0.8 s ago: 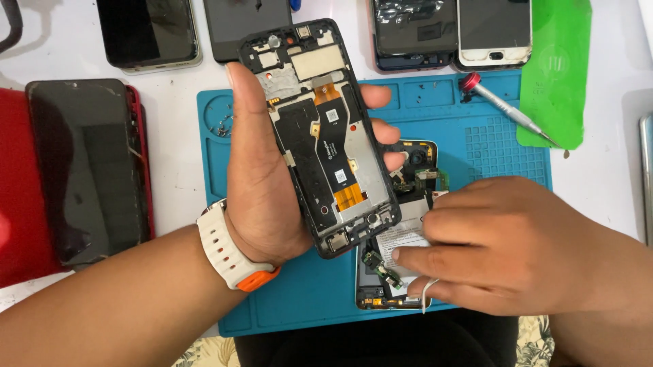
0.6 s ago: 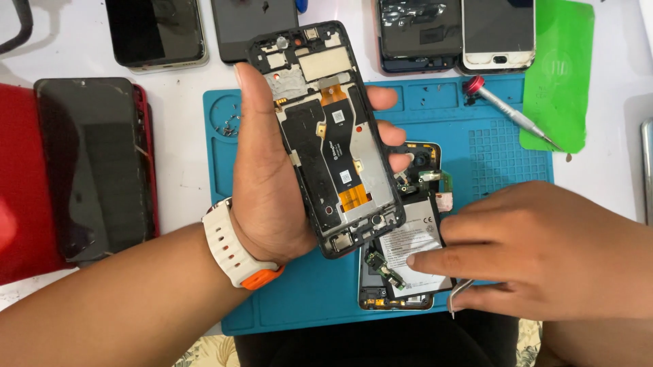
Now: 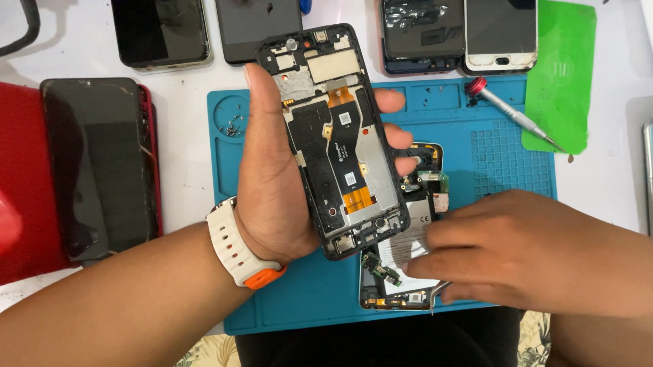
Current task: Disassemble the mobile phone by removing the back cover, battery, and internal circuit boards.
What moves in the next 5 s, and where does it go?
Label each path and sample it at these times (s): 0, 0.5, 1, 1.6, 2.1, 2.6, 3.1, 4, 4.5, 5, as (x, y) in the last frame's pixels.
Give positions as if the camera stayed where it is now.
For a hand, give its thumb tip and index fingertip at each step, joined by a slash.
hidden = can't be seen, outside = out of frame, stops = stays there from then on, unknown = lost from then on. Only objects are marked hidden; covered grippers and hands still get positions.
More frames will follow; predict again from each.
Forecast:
black phone frame with flex cable: (333, 141) (336, 142) (336, 143) (334, 142) (336, 143) (337, 142) (322, 132) (312, 129) (308, 126) (308, 125)
curved metal tweezers: (440, 288) (442, 228) (424, 205) (416, 208) (427, 228) (423, 234) (418, 215) (412, 207) stops
left hand: (248, 75)/(399, 103) (248, 78)/(397, 100) (248, 78)/(394, 99) (247, 82)/(390, 106) (248, 79)/(391, 101) (250, 76)/(393, 103) (234, 79)/(373, 94) (222, 78)/(360, 90) (216, 79)/(352, 86) (218, 82)/(349, 85)
right hand: (438, 298)/(418, 271) (459, 239)/(427, 208) (430, 213)/(435, 190) (424, 215)/(428, 196) (447, 239)/(437, 211) (438, 247)/(426, 227) (424, 225)/(423, 211) (417, 218)/(419, 200) (413, 215)/(416, 202) (411, 213)/(416, 203)

